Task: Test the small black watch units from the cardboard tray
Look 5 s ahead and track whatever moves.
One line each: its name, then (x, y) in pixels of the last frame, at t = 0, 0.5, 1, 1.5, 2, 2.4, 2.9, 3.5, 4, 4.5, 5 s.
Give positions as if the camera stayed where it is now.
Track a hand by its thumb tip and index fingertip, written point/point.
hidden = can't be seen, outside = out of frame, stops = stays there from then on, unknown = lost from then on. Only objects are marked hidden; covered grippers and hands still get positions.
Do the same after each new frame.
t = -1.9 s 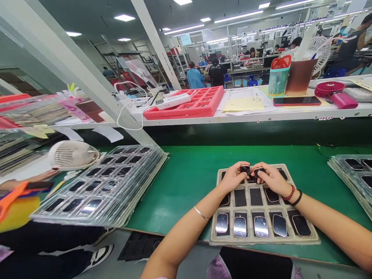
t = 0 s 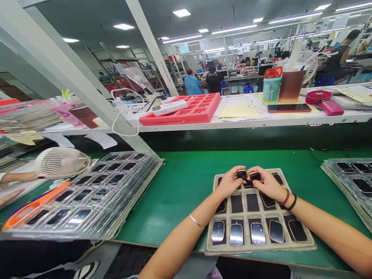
small black watch unit: (241, 174) (248, 228) (262, 277) (242, 173) (240, 173) (235, 172) (239, 176) stops
small black watch unit: (255, 176) (255, 176) (257, 173) (293, 278) (283, 262) (257, 171) (257, 176) (256, 176) (256, 176) (256, 178) (256, 179)
left hand: (243, 182)/(245, 169) (227, 251)/(264, 203) outside/(279, 233) (246, 179)/(244, 169) (243, 178)/(242, 168) (239, 178)/(237, 167) (240, 175)/(242, 171) (240, 181)/(242, 171) (240, 181)/(242, 171) (242, 176)/(243, 173) (240, 180)/(242, 173)
right hand: (254, 182)/(247, 173) (252, 182)/(248, 173) (260, 166)/(251, 165) unknown

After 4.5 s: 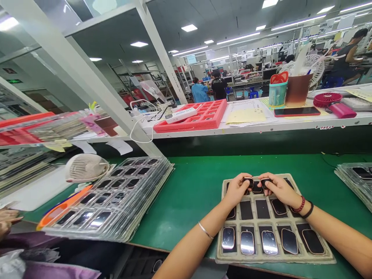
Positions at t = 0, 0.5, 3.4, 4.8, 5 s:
small black watch unit: (248, 183) (247, 183) (252, 183) (248, 189) (249, 193)
small black watch unit: (266, 184) (266, 184) (264, 181) (262, 196) (264, 206)
left hand: (252, 181)/(252, 178) (250, 186)/(251, 179) (259, 193)/(256, 176) (253, 187)/(256, 188) (254, 194)/(255, 198)
right hand: (264, 183)/(259, 180) (265, 187)/(259, 179) (263, 188)/(259, 178) (261, 193)/(258, 192) (260, 196)/(259, 198)

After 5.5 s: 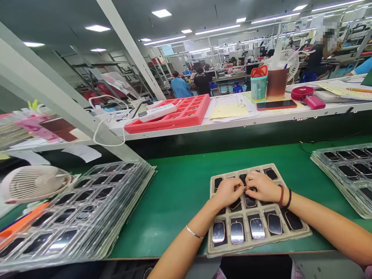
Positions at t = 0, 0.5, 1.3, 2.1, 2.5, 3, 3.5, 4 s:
small black watch unit: (237, 188) (235, 200) (234, 203) stops
small black watch unit: (266, 201) (266, 201) (266, 201) (256, 183) (238, 170) stops
small black watch unit: hidden hidden (279, 190) (280, 190) (251, 170) (252, 172) (252, 169) (249, 168)
left hand: (242, 188)/(243, 192) (236, 204)/(240, 199) (236, 189)/(234, 193) (259, 185)/(255, 181) (242, 172)/(239, 165) (240, 173)/(241, 167) (237, 180)/(241, 166) (235, 180)/(240, 166)
right hand: (247, 191)/(250, 192) (247, 186)/(249, 190) (281, 189)/(280, 188) (280, 194)/(279, 189) (250, 167)/(250, 168) (249, 165)/(245, 168) (248, 172)/(245, 167) (252, 166)/(245, 160)

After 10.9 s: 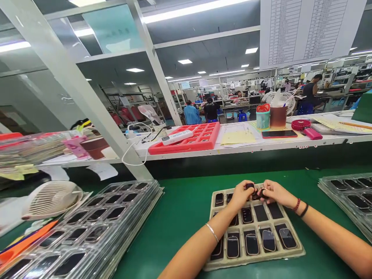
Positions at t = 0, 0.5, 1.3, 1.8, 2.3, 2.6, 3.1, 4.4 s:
left hand: (255, 191)/(255, 187) (251, 185)/(252, 181) (251, 198)/(254, 185) (252, 191)/(255, 188) (253, 194)/(256, 190) stops
right hand: (263, 193)/(267, 192) (264, 187)/(259, 180) (262, 193)/(258, 184) stops

